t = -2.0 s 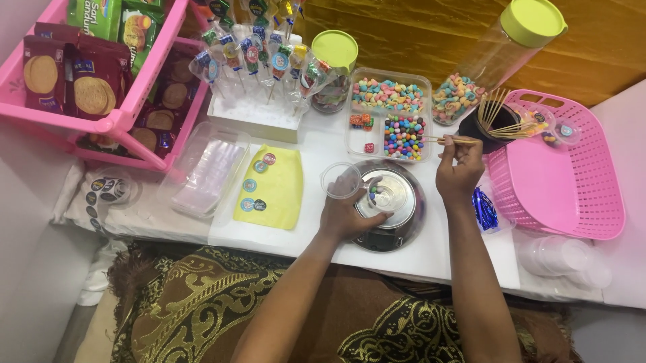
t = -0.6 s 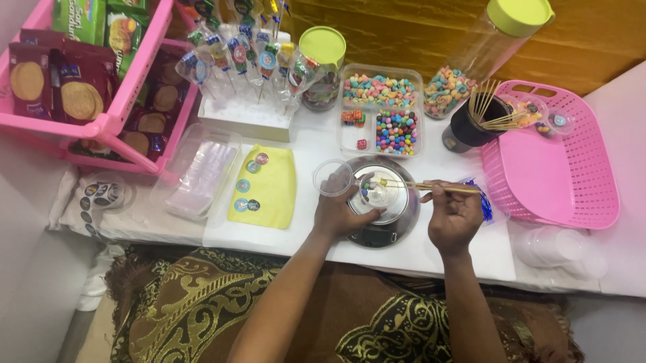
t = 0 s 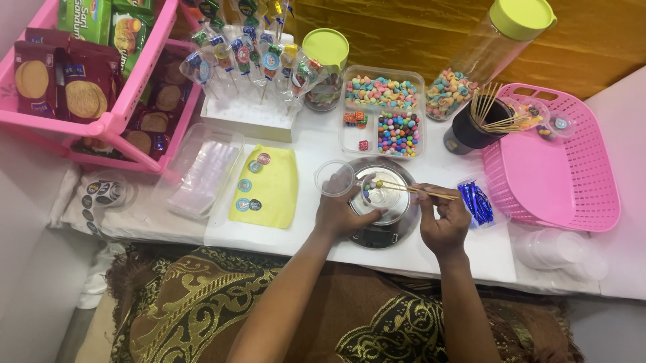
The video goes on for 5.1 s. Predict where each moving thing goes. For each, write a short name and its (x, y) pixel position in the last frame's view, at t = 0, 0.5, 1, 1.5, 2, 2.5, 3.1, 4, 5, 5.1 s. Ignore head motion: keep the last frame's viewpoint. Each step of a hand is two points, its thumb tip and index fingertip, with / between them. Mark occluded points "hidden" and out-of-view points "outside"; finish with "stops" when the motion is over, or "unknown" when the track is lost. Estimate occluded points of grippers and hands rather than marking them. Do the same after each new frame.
pair of wooden skewer chopsticks: (420, 191) (460, 153) (443, 131) (442, 131) (446, 129) (445, 127) (447, 128) (445, 125) (455, 130) (457, 132)
right hand: (422, 190)/(426, 193) (464, 152)/(471, 151) (444, 129)/(448, 130) (444, 129)/(447, 130) (449, 125)/(452, 126) (446, 125)/(450, 126) (450, 126)/(455, 127) (447, 123)/(450, 124) (465, 125)/(472, 127) (470, 127)/(477, 130)

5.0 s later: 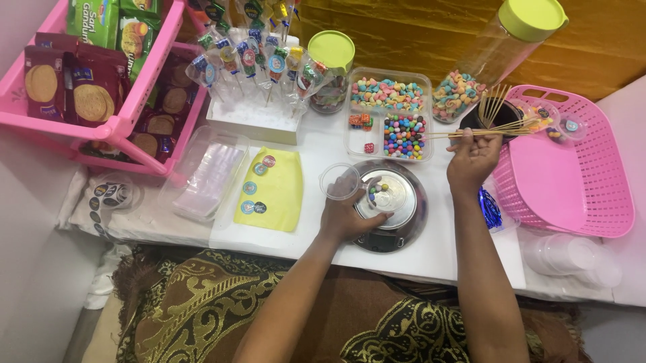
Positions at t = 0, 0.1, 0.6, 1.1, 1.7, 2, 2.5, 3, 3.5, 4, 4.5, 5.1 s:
pair of wooden skewer chopsticks: (460, 134) (463, 136) (436, 192) (428, 196) (476, 160) (458, 137) (452, 138) (458, 135) (447, 132) (460, 171) (424, 199) (423, 203)
light blue candy: hidden hidden hidden hidden hidden hidden hidden hidden hidden (405, 163) (391, 197) (391, 195)
right hand: (471, 129)/(478, 131) (476, 131)/(483, 134) (441, 191)/(447, 192) (432, 195)/(437, 199) (483, 158)/(492, 158) (461, 132)/(466, 134) (456, 134)/(461, 135) (464, 132)/(470, 134) (449, 130)/(453, 132) (472, 169)/(482, 171) (425, 196)/(429, 201) (424, 198)/(429, 204)

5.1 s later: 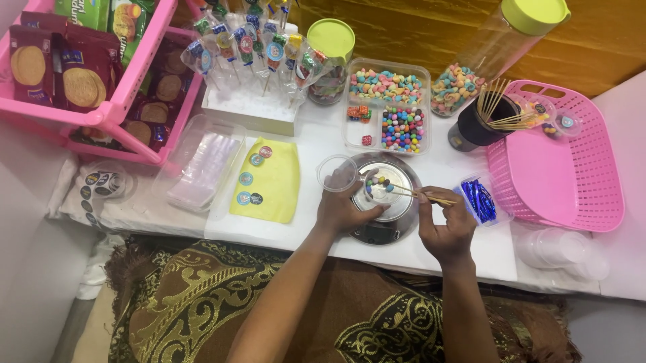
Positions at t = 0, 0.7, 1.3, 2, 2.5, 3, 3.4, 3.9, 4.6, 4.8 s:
pair of wooden skewer chopsticks: (422, 196) (442, 120) (442, 121) (443, 185) (421, 195) (461, 186) (443, 141) (447, 139) (427, 190) (421, 191)
light blue candy: hidden hidden hidden (390, 190) (377, 200) stops
right hand: (423, 191)/(428, 197) (442, 118)/(447, 121) (442, 117)/(447, 118) (452, 183)/(460, 182) (422, 193)/(427, 194) (462, 183)/(468, 186) (444, 138)/(449, 141) (448, 134)/(451, 139) (430, 187)/(434, 191) (422, 189)/(429, 192)

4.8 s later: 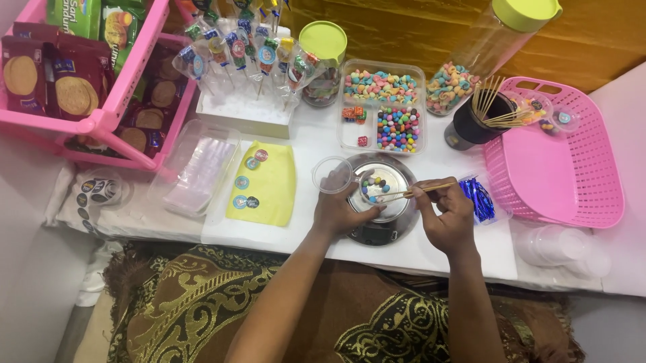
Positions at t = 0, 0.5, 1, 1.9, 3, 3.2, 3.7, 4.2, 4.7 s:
pair of wooden skewer chopsticks: (416, 192) (458, 171) (444, 145) (450, 147) (446, 145) (444, 142) (442, 142) stops
right hand: (417, 190)/(424, 192) (460, 170)/(469, 172) (444, 142)/(450, 146) (454, 141)/(460, 147) (448, 140)/(454, 146) (443, 139)/(449, 142) (440, 138)/(445, 141) (435, 134)/(440, 139) (435, 134)/(441, 139)

